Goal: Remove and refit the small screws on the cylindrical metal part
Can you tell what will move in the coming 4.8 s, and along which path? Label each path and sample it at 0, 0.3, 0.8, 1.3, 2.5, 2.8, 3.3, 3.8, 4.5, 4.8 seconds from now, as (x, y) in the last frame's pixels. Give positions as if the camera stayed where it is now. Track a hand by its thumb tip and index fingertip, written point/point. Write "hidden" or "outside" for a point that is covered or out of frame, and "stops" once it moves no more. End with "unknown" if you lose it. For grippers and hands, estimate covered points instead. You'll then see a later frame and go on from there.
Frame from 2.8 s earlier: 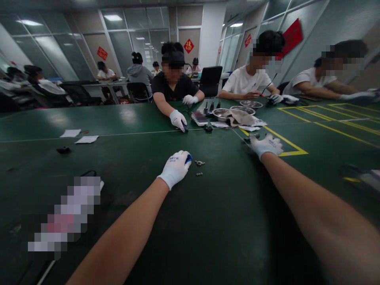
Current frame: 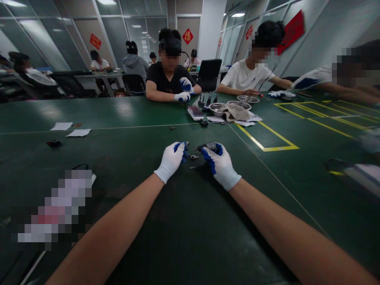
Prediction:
cylindrical metal part: (210, 148) (203, 149) (215, 147) (211, 144) (181, 149) (180, 148) (188, 151) (192, 153) (193, 154) (190, 156)
small black cap: (185, 146) (174, 137) (161, 126) (169, 120) (169, 120) (169, 120) (169, 120) hidden hidden hidden
left hand: (184, 143)/(186, 149) (197, 150)/(194, 147) (163, 127)/(162, 127) (177, 130)/(176, 126) (186, 149)/(185, 144) (185, 149)/(184, 144) (190, 155)/(188, 144) (193, 158)/(198, 146) (195, 158)/(197, 148) (192, 155)/(193, 150)
right hand: (201, 149)/(208, 146) (194, 151)/(203, 148) (204, 144)/(210, 147) (199, 144)/(205, 147) (194, 158)/(194, 145) (199, 159)/(199, 158) (200, 151)/(199, 150) (199, 151)/(203, 148) (201, 154)/(200, 147) (197, 164)/(193, 148)

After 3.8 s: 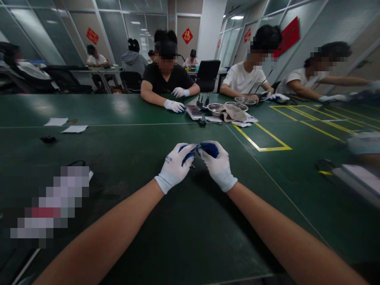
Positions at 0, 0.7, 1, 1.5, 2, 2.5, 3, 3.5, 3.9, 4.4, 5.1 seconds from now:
cylindrical metal part: (191, 150) (192, 152) (189, 154) (194, 157) (202, 153) (203, 155) (202, 156) (202, 155) (202, 155) (203, 155) (199, 161)
left hand: (191, 157)/(196, 145) (192, 157)/(196, 147) (190, 153)/(192, 149) (193, 155)/(194, 150) (192, 142)/(196, 137) (202, 154)/(201, 152) (201, 157)/(201, 157) (201, 153)/(199, 150) (184, 150)/(188, 145) (197, 161)/(203, 157) (194, 168)/(197, 160)
right hand: (197, 149)/(201, 146) (199, 153)/(199, 145) (195, 162)/(192, 146) (186, 166)/(186, 158) (196, 157)/(196, 153) (197, 160)/(198, 153) (197, 164)/(196, 154) (197, 162)/(197, 155) (199, 159)/(198, 153) (199, 162)/(199, 157) (196, 169)/(193, 163)

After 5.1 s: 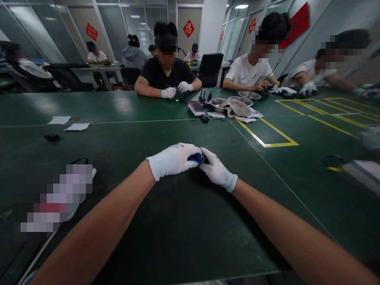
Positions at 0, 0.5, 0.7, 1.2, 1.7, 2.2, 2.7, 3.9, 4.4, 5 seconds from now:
left hand: (197, 164)/(200, 157) (197, 157)/(202, 155) (200, 157)/(203, 153) (200, 153)/(203, 150) (204, 155)/(201, 152) (202, 155)/(199, 152) (195, 148)/(197, 144) (200, 152)/(201, 151) (199, 151)/(200, 143) (206, 155)/(201, 153)

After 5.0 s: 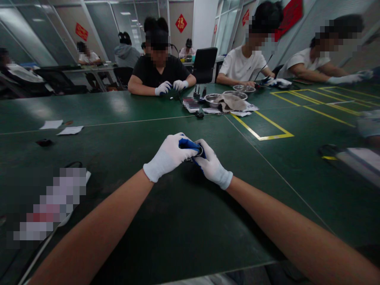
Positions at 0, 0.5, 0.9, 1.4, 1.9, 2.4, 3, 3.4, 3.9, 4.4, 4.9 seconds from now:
cylindrical metal part: (199, 150) (199, 150) (197, 150) (197, 151) (197, 152) (198, 153) (198, 152) (199, 148) (197, 151) (192, 154) (191, 159)
left hand: (199, 152)/(195, 150) (199, 153)/(196, 151) (196, 151)/(191, 149) (198, 154)/(195, 149) (198, 153)/(195, 150) (199, 154)/(196, 151) (177, 145)/(181, 140) (180, 143)/(185, 136) (178, 144)/(180, 141) (183, 158)/(183, 153) (188, 160)/(184, 158)
right hand: (194, 157)/(194, 151) (195, 158)/(194, 151) (193, 158)/(192, 150) (193, 159)/(192, 151) (193, 160)/(192, 154) (194, 161)/(193, 154) (194, 158)/(193, 153) (194, 154)/(195, 150) (193, 158)/(192, 152) (188, 161)/(187, 157) (184, 166)/(185, 163)

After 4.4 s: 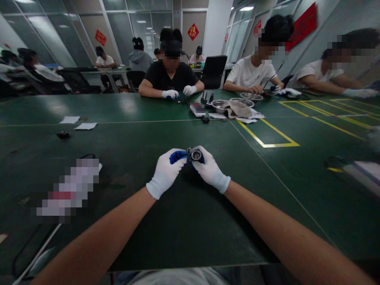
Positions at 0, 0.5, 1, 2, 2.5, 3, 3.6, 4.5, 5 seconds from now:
left hand: (187, 158)/(187, 153) (192, 160)/(188, 158) (192, 161)/(190, 160) (183, 155)/(185, 149) (183, 155)/(183, 154) (191, 156)/(191, 152) (195, 158)/(194, 154) stops

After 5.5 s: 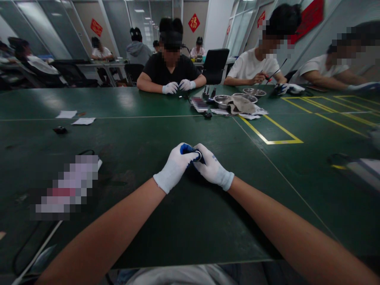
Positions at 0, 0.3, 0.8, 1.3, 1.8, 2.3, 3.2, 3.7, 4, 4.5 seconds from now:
cylindrical metal part: (198, 155) (199, 156) (199, 156) (199, 155) (199, 156) (199, 154) (179, 141) stops
small metal ring: hidden hidden hidden hidden hidden hidden (198, 146) (226, 142) (240, 140) (240, 140)
right hand: (191, 161)/(194, 157) (192, 160)/(194, 158) (193, 160)/(194, 157) (193, 160)/(195, 159) (193, 160)/(196, 159) (193, 159)/(195, 154) (198, 146)/(196, 144) (233, 137)/(236, 132) (193, 145)/(196, 142) (192, 146)/(190, 144)

